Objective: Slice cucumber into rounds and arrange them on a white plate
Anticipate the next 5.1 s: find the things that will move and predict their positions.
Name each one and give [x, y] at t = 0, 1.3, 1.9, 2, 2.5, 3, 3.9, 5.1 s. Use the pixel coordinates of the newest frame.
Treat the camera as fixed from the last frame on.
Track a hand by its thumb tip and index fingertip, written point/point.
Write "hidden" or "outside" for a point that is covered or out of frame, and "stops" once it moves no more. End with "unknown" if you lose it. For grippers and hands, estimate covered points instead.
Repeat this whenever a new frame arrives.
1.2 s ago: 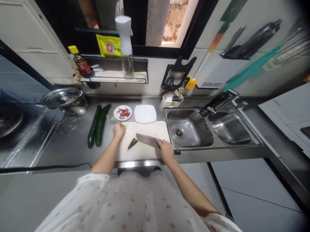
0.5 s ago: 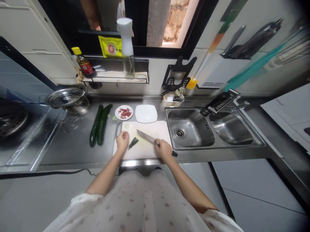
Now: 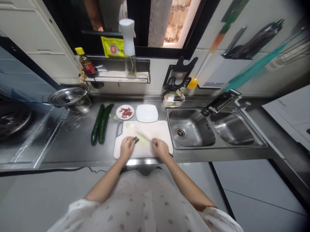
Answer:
kitchen knife: [147, 139] [140, 139] [141, 141] [141, 141] [138, 137] [139, 139] [137, 137] [138, 136]
right hand: [153, 142]/[152, 141] [146, 145]/[145, 145] [148, 149]/[146, 147] [148, 149]/[145, 147] [145, 145]/[142, 142] [147, 148]/[144, 146] [144, 145]/[141, 143] [144, 145]/[142, 144]

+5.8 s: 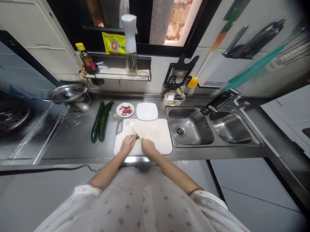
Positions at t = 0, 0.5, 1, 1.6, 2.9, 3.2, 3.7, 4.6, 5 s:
kitchen knife: [138, 135] [139, 137] [137, 135] [140, 138] [138, 136] [138, 136] [140, 137] [140, 137] [144, 138]
right hand: [144, 143]/[142, 142] [146, 145]/[143, 144] [143, 141]/[141, 140] [147, 146]/[144, 145] [144, 143]/[142, 142] [145, 143]/[142, 142] [146, 144]/[143, 143] [146, 144]/[144, 143] [149, 145]/[148, 144]

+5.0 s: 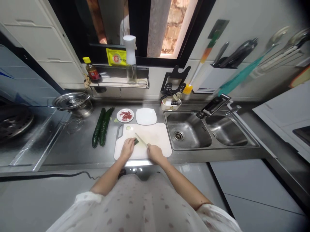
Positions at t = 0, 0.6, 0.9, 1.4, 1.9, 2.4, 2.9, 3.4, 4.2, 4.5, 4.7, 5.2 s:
kitchen knife: [143, 142] [145, 140] [147, 141] [151, 140] [152, 139] [153, 139] [153, 139] [151, 139] [142, 139] [140, 139] stops
thin cucumber slice: hidden [143, 136] [143, 137] [133, 133] [132, 130] [130, 128] stops
left hand: [133, 142]/[136, 138] [131, 137]/[131, 133] [142, 136]/[142, 134] [133, 131]/[133, 132] unknown
right hand: [149, 148]/[148, 148] [152, 146]/[150, 140] [152, 146]/[150, 139] [158, 146]/[156, 140] [158, 146]/[157, 140] [158, 147]/[157, 139] [157, 146]/[157, 139] [156, 144]/[155, 143] [145, 144]/[146, 145] stops

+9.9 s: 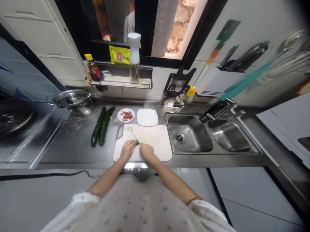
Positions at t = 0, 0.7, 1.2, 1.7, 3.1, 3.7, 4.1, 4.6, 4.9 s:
kitchen knife: [138, 140] [137, 140] [139, 142] [138, 140] [140, 143] [137, 140] [139, 141] [142, 146] [143, 148]
right hand: [143, 147]/[141, 146] [142, 146]/[141, 145] [144, 149]/[142, 149] [143, 147]/[141, 146] [146, 150]/[144, 150] [141, 144]/[139, 144] [144, 147]/[142, 147] [148, 153]/[146, 153] [149, 155]/[148, 154]

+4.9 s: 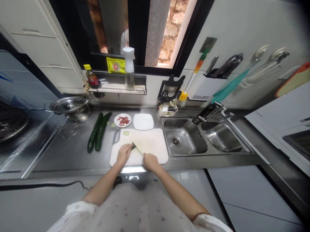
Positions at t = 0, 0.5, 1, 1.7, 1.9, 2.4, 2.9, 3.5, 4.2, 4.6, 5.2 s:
kitchen knife: [139, 151] [142, 153] [148, 149] [147, 148] [147, 150] [149, 150] [152, 149] [152, 149] [152, 149] [152, 149] [149, 149]
thin cucumber slice: hidden hidden [145, 146] [143, 144] [142, 145] [140, 144] [129, 135] stops
left hand: [130, 148]/[133, 145] [130, 147]/[133, 144] [130, 146]/[132, 144] [135, 142]/[135, 139] [141, 144]/[141, 142] [139, 142]/[138, 143] [126, 136]/[126, 135] [126, 133]/[127, 132] [128, 134]/[129, 134] [127, 135]/[129, 133] [125, 144]/[126, 143]
right hand: [146, 158]/[144, 157] [149, 160]/[147, 160] [155, 156]/[153, 155] [153, 153]/[152, 148] [152, 153]/[151, 147] [154, 155]/[154, 149] [157, 156]/[158, 150] [158, 156]/[157, 150] [157, 156]/[157, 150] [157, 156]/[157, 150] [155, 155]/[155, 151]

